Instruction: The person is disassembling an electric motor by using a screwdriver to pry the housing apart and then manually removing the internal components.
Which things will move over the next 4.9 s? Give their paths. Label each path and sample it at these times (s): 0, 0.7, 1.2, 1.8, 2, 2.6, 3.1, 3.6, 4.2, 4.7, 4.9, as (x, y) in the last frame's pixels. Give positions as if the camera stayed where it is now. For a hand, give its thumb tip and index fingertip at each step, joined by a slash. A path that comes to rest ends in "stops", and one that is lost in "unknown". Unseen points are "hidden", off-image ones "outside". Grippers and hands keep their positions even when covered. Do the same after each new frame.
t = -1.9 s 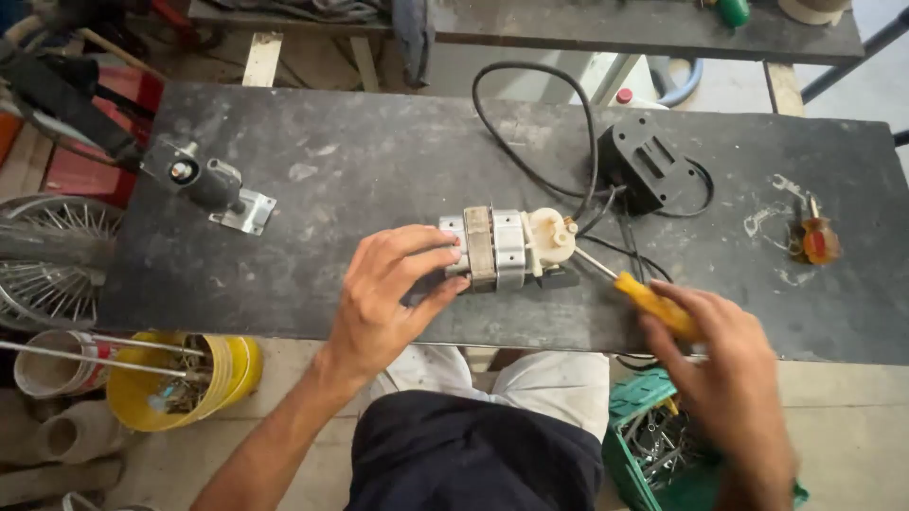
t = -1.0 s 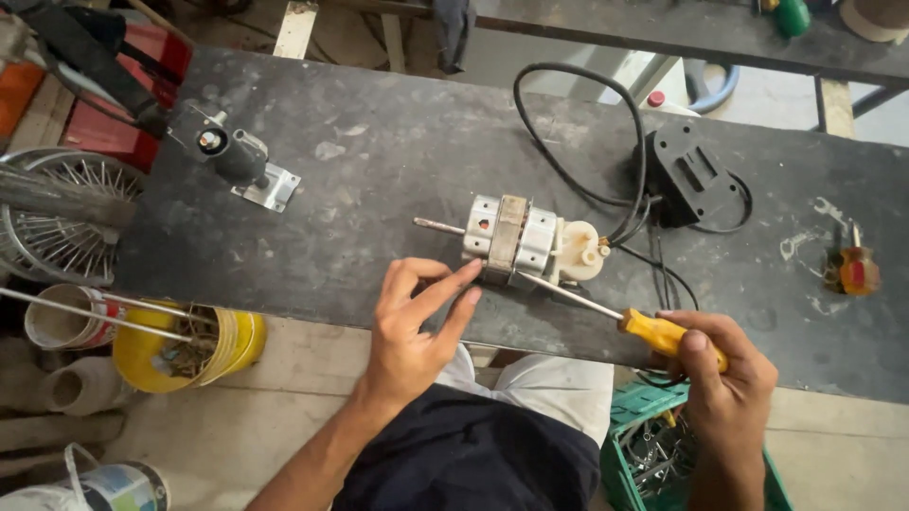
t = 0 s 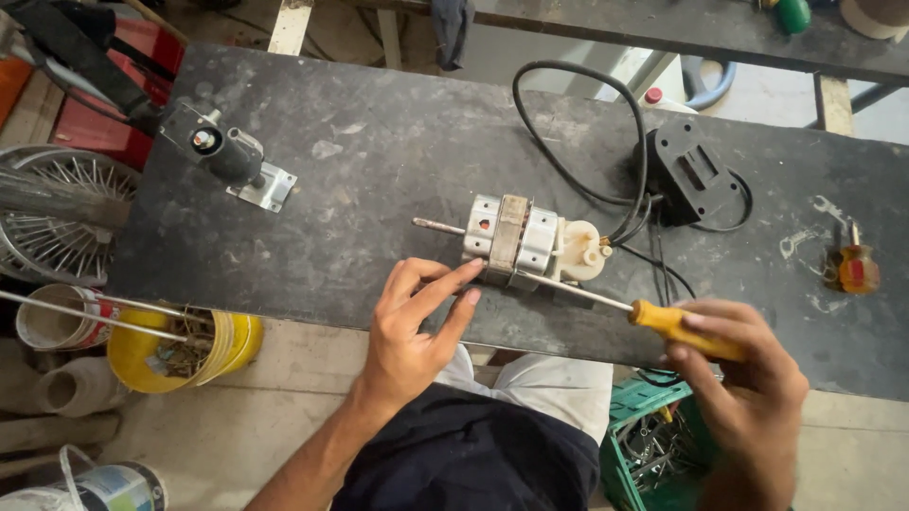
yellow-handled screwdriver: (645, 312) (641, 307) (643, 306) (645, 317) (645, 314) (653, 320) (612, 439) (629, 370) (634, 324) stops
left hand: (474, 293)/(477, 264) (475, 292)/(476, 264) (478, 300)/(468, 263) (655, 321)/(658, 312) (655, 320)/(668, 310) (674, 333)/(680, 314) (496, 319)/(459, 272) (496, 330)/(424, 258) (496, 327)/(480, 266) stops
right hand: (674, 355)/(686, 324) (700, 325)/(717, 283) (669, 343)/(707, 304) (665, 392)/(703, 287) (727, 348)/(672, 376) (729, 356)/(702, 324) (641, 484)/(592, 403) (658, 399)/(618, 348) (640, 349)/(639, 318) stops

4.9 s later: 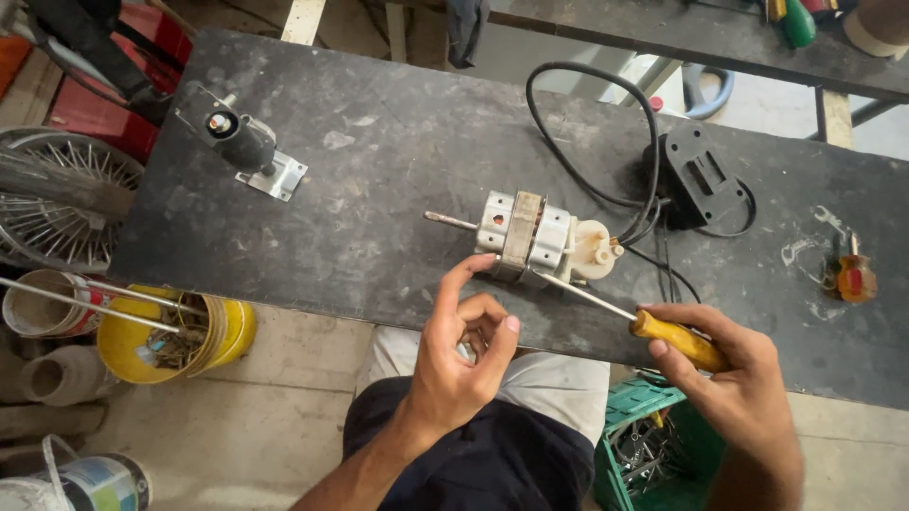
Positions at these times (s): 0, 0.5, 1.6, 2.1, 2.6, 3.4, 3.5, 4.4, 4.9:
yellow-handled screwdriver: (643, 324) (642, 323) (638, 325) (638, 322) (640, 321) (637, 303) (638, 289) (709, 298) (722, 279)
left hand: (513, 321)/(496, 261) (514, 322)/(496, 263) (512, 321)/(495, 262) (512, 320)/(496, 260) (512, 320)/(496, 260) (515, 318)/(498, 259) (514, 318)/(498, 259) (503, 290)/(494, 264) (492, 277)/(485, 262)
right hand: (653, 351)/(650, 319) (651, 349)/(647, 318) (634, 344)/(632, 316) (630, 339)/(628, 317) (629, 337)/(631, 304) (614, 308)/(616, 291) (610, 297)/(620, 283) (666, 291)/(668, 278) (692, 273)/(690, 248)

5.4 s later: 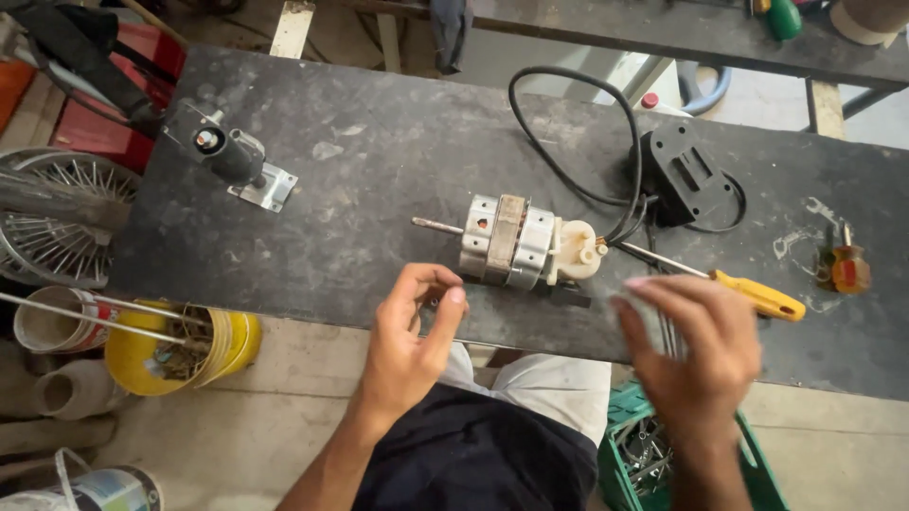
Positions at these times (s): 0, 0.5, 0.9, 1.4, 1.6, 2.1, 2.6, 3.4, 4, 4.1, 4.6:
long metal bolt: hidden hidden hidden (514, 271) (517, 270) (522, 274) (522, 273) (524, 275) (531, 276) (539, 282) (552, 358)
small metal nut: hidden (435, 302) hidden hidden hidden hidden hidden hidden hidden hidden (496, 339)
left hand: (457, 293)/(457, 288) (423, 308)/(424, 304) (441, 310)/(441, 301) (444, 307)/(442, 302) (445, 307)/(443, 302) (443, 305)/(442, 300) (444, 305)/(442, 300) (444, 305)/(441, 301) (443, 306)/(436, 302) (439, 306)/(433, 301) (492, 336)/(496, 332)
right hand: (614, 300)/(641, 287) (530, 276)/(526, 271) (522, 272)/(532, 277) (523, 273)/(536, 274) (527, 268)/(542, 270) (541, 273)/(552, 282) (530, 278)/(546, 274) (532, 281)/(548, 279) (544, 284)/(559, 275) (559, 280)/(571, 282) (544, 369)/(561, 349)

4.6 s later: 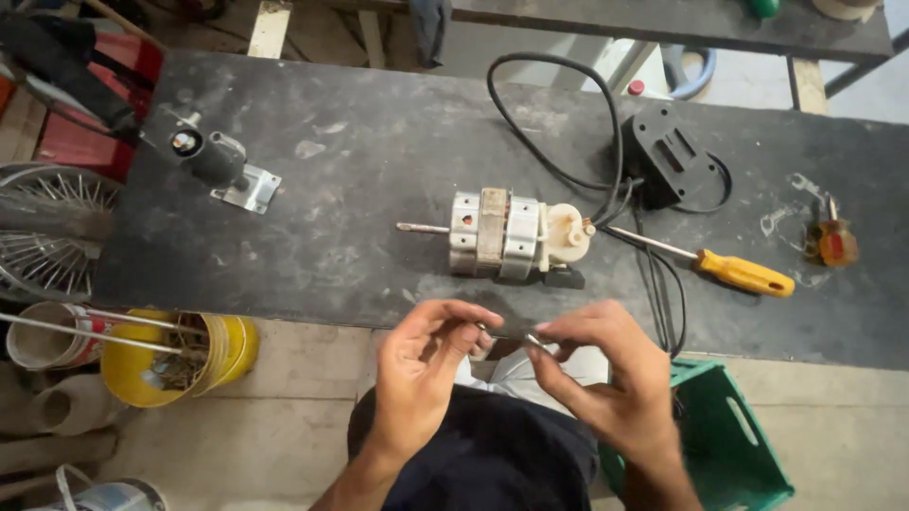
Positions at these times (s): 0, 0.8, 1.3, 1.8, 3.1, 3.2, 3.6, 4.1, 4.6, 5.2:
long metal bolt: (537, 342) (522, 345) (519, 351) (519, 358) (526, 366) (523, 371) (530, 368) (524, 359) (520, 356) (524, 371)
small metal nut: (481, 326) (515, 343) hidden hidden hidden hidden hidden hidden hidden hidden
left hand: (476, 324)/(481, 320) (513, 344)/(515, 336) (505, 351)/(508, 330) (506, 348)/(494, 330) (530, 380)/(508, 339) (547, 399)/(527, 350) (499, 342)/(485, 314) (518, 362)/(529, 344) (517, 363)/(508, 348) (521, 371)/(515, 359)
right hand: (530, 354)/(545, 332) (522, 348)/(537, 346) (519, 352)/(527, 344) (523, 363)/(531, 351) (528, 360)/(532, 362) (527, 357)/(529, 361) (530, 357)/(536, 365) (530, 352)/(520, 354) (523, 361)/(537, 356) (529, 378)/(528, 377)

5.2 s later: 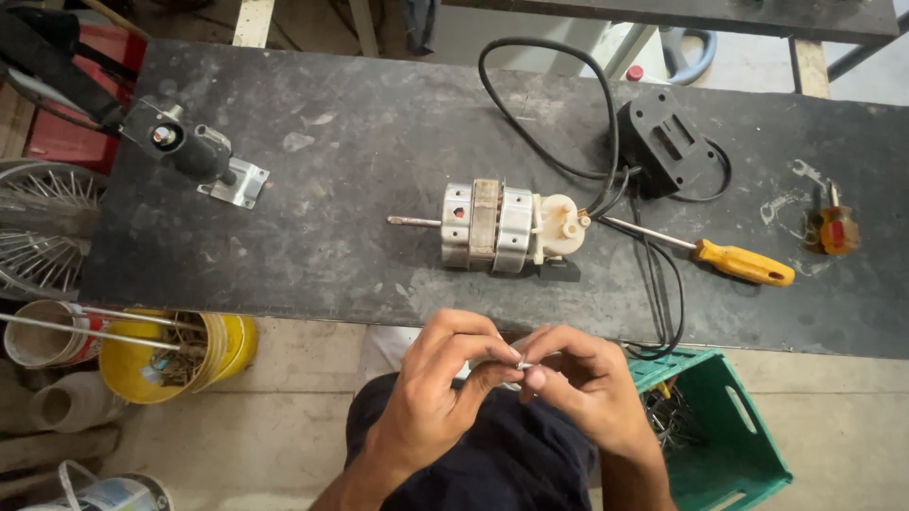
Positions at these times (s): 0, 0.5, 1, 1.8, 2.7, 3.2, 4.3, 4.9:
left hand: (518, 367)/(511, 354) (518, 368)/(512, 355) (527, 382)/(518, 352) (292, 124)/(314, 111) outside unknown
right hand: (526, 373)/(526, 371) (535, 364)/(524, 371) (537, 360)/(522, 368) (588, 283)/(578, 274) (577, 282)/(567, 279) (587, 276)/(579, 273) (529, 345)/(510, 382) (666, 279)/(619, 294)

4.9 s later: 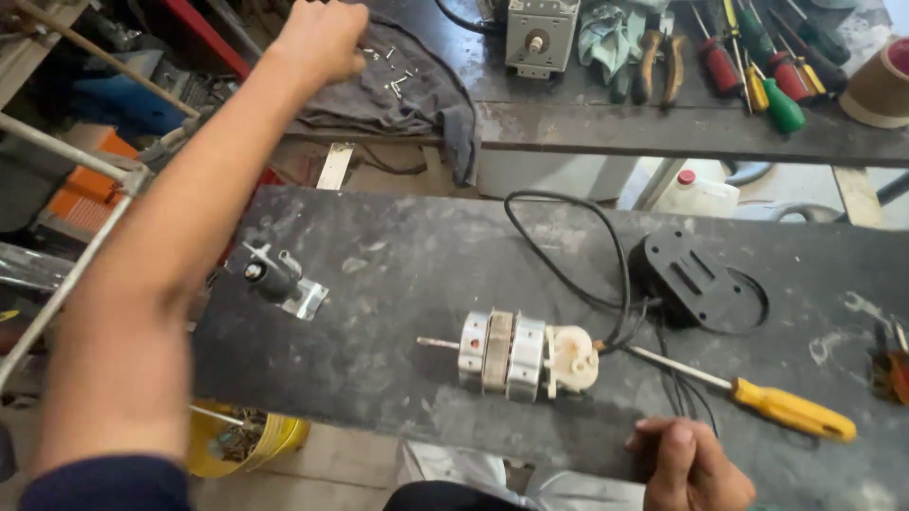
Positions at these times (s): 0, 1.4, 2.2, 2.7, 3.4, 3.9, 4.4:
left hand: (362, 61)/(360, 39) (477, 7)/(472, 5) outside outside (406, 62)/(399, 54) (411, 88)/(409, 72) unknown
right hand: (684, 424)/(639, 432) (650, 408)/(620, 426) (580, 499)/(616, 491) (606, 504)/(587, 496) (726, 431)/(652, 444) (699, 458)/(643, 466) (706, 417)/(647, 428)

